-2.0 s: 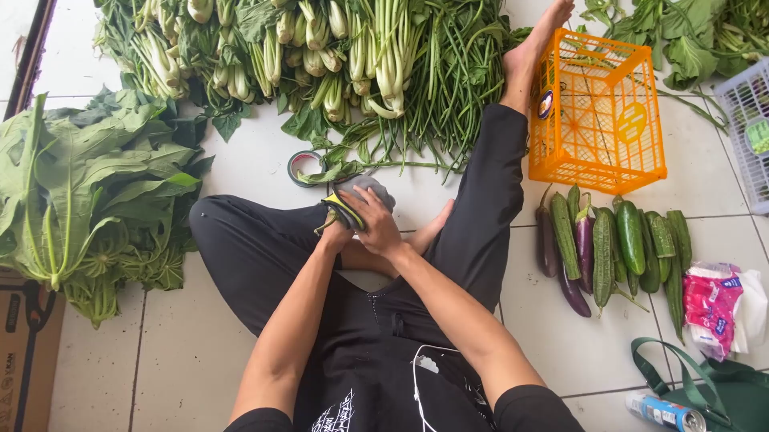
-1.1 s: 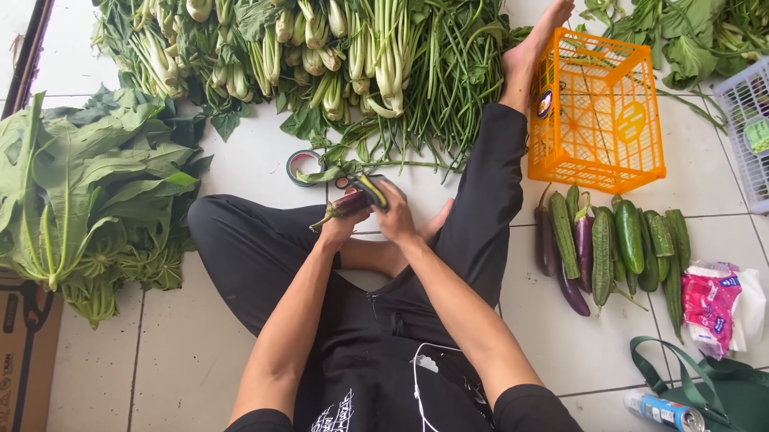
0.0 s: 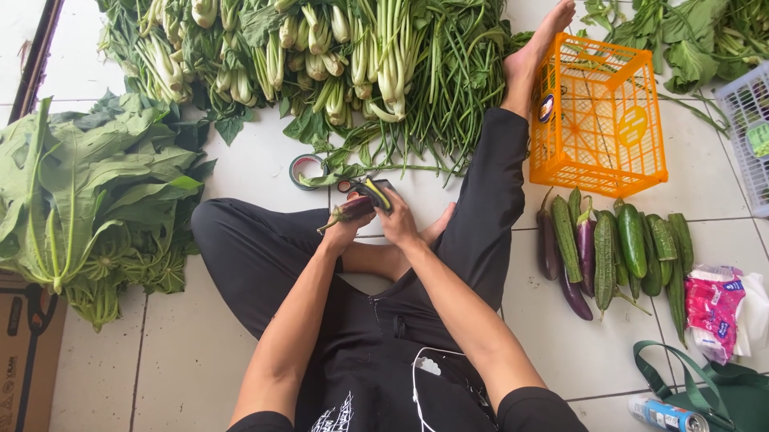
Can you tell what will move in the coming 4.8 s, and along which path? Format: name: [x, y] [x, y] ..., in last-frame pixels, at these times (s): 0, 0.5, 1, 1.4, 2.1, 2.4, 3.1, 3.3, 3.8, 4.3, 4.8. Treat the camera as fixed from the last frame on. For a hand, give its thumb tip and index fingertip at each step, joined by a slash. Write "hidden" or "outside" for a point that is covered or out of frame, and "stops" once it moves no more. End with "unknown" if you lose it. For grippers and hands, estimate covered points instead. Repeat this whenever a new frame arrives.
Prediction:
gray and yellow cloth: [379, 193] [383, 191] [377, 189] [392, 194] [366, 202] [383, 196] [362, 204] [371, 193] [368, 204] [377, 193] [385, 192]
right hand: [375, 208]/[377, 189] [377, 201]/[381, 190] [371, 206]/[367, 178] [402, 188]/[399, 192] [353, 218]/[346, 195] [369, 210]/[367, 184] [338, 231]/[332, 207] [350, 208]/[351, 190] [345, 226]/[342, 202] [361, 219]/[356, 191] [372, 208]/[376, 182]

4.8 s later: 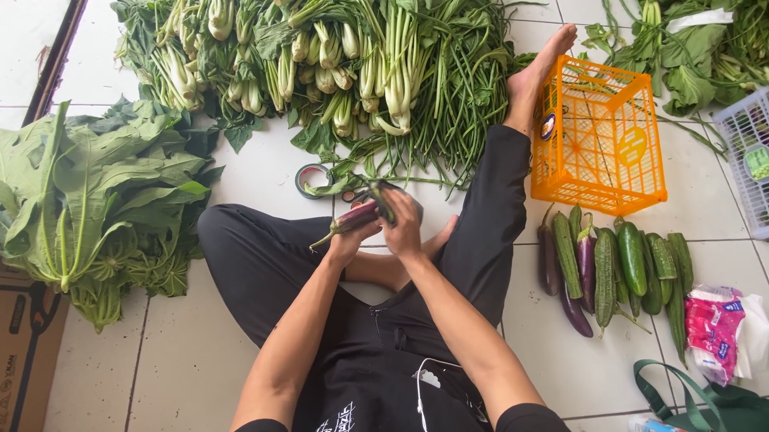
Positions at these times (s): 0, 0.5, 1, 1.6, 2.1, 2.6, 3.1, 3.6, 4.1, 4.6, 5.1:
gray and yellow cloth: [390, 202] [392, 197] [394, 200] [385, 206] [383, 205] [369, 209] [364, 214] [369, 215] [394, 202] [387, 201] [370, 208]
left hand: [385, 220]/[374, 211] [384, 218]/[373, 208] [385, 223]/[375, 205] [385, 225]/[379, 214] [383, 222]/[374, 215] [368, 220]/[369, 208] [376, 233]/[376, 223] [382, 225]/[377, 219] [379, 221]/[373, 213] [373, 226]/[366, 213] [375, 227]/[376, 217]
right hand: [377, 216]/[381, 191] [387, 209]/[393, 190] [382, 209]/[389, 190] [372, 216]/[374, 196] [369, 218]/[370, 196] [353, 231]/[349, 205] [341, 246]/[337, 217] [352, 241]/[346, 214] [391, 204]/[393, 194] [380, 202]/[383, 194] [349, 228]/[347, 207]

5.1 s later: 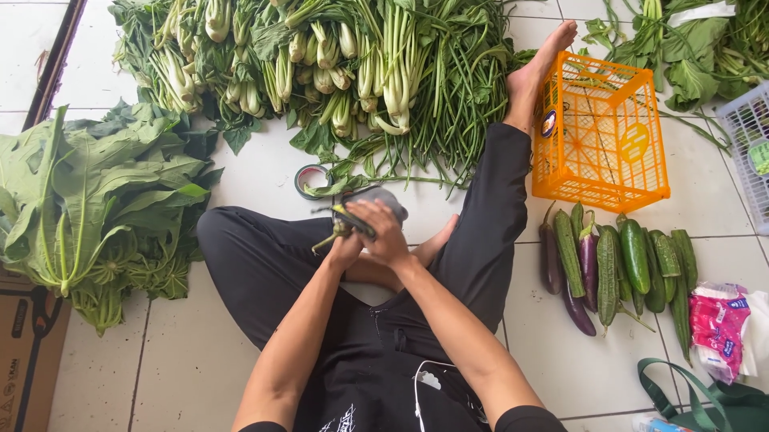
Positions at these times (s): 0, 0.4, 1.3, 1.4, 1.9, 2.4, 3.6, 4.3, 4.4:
long purple eggplant: [350, 224] [352, 218] [353, 226] [351, 217] [354, 230] [356, 231] [358, 212] stops
gray and yellow cloth: [369, 209] [385, 201] [366, 212] [387, 200] [359, 211] [362, 211] [391, 197] [399, 205] [393, 198]
left hand: [375, 228]/[375, 217] [375, 225]/[372, 216] [368, 230]/[371, 226] [372, 221]/[367, 209] [370, 234]/[367, 217] [356, 228]/[350, 210] [378, 217]/[369, 209] [372, 209]/[366, 206] [376, 210]/[366, 206]
right hand: [348, 229]/[345, 208] [364, 217]/[366, 195] [354, 234]/[349, 206] [374, 218]/[378, 190] [350, 239]/[339, 214] [348, 238]/[345, 210] [388, 202]/[392, 193] [407, 197]/[405, 207] [396, 200]/[397, 203]

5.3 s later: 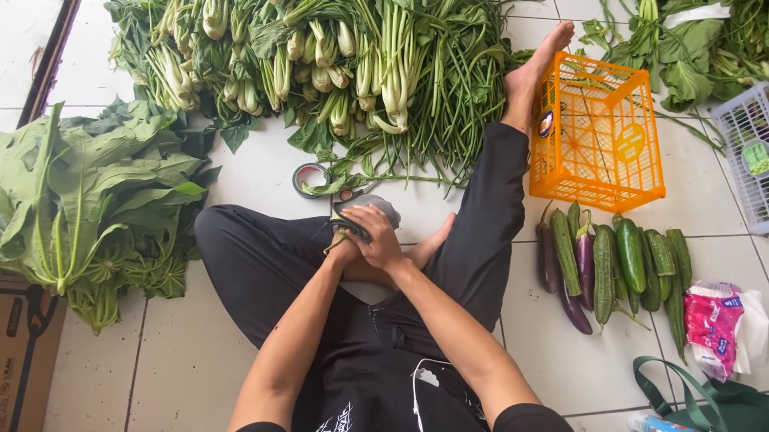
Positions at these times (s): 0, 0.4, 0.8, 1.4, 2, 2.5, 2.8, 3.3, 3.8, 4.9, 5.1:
long purple eggplant: [352, 232] [349, 219] [354, 217] [356, 214] [355, 214] [355, 214] [348, 225] [349, 221] [351, 215] [345, 214] [343, 214]
gray and yellow cloth: [367, 214] [377, 205] [383, 200] [391, 199] [388, 197] [385, 199] [364, 210] [373, 205] [384, 203] [369, 208] [371, 204]
left hand: [383, 218]/[370, 215] [380, 223]/[366, 215] [381, 222]/[371, 214] [376, 220]/[367, 214] [376, 219]/[365, 212] [374, 221]/[365, 212] [370, 219]/[363, 212] [381, 219]/[367, 213] [379, 218]/[366, 208] [364, 219]/[361, 215] [364, 221]/[362, 216]
right hand: [343, 230]/[342, 212] [360, 214]/[361, 199] [377, 206]/[379, 193] [381, 205]/[385, 194] [381, 208]/[383, 192] [378, 204]/[380, 192] [349, 231]/[347, 208] [359, 219]/[360, 199] [367, 214]/[370, 197] [354, 225]/[353, 203] [355, 221]/[353, 202]

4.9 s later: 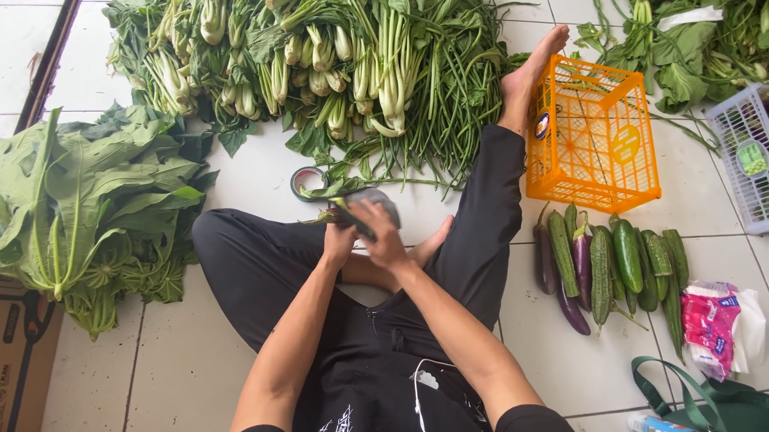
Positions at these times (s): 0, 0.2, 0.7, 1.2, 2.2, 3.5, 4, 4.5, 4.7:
gray and yellow cloth: [369, 210] [370, 206] [373, 206] [378, 205] [378, 207] [388, 201] [395, 202] [382, 209] [391, 208]
left hand: [364, 220]/[361, 217] [363, 222]/[361, 217] [373, 217]/[363, 213] [376, 216]/[365, 209] [378, 219]/[361, 212] [377, 222]/[366, 213] [372, 223]/[367, 217] [378, 222]/[368, 210] [379, 224]/[368, 213]
right hand: [353, 227]/[353, 204] [355, 222]/[352, 203] [356, 222]/[356, 202] [359, 219]/[360, 199] [358, 218]/[359, 201] [365, 223]/[364, 200] [374, 213]/[376, 196] [363, 222]/[364, 201] [371, 217]/[373, 198]

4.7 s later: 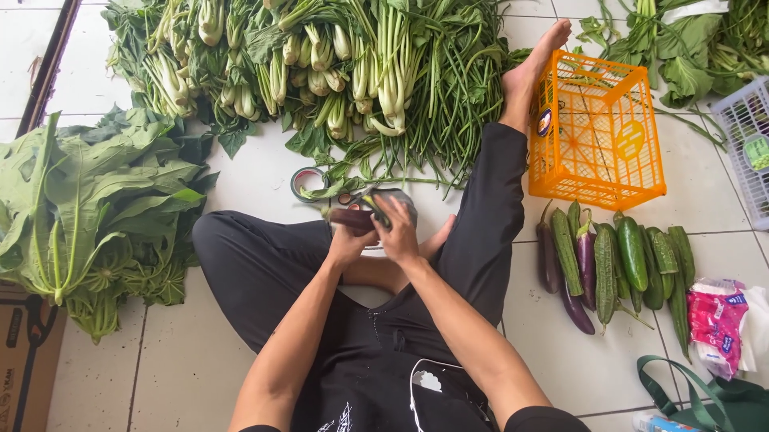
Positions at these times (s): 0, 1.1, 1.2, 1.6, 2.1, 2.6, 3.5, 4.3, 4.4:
gray and yellow cloth: [390, 208] [371, 214] [361, 218] [374, 210] [383, 208] [375, 210] [394, 202] [376, 209] [387, 203]
left hand: [379, 224]/[368, 213] [383, 227]/[375, 220] stops
right hand: [370, 217]/[373, 197] [353, 231]/[350, 210] [342, 240]/[337, 218] [361, 231]/[360, 208] [367, 224]/[369, 205] [360, 232]/[360, 210] [381, 214]/[385, 200] [362, 220]/[364, 205] [374, 212]/[377, 202]

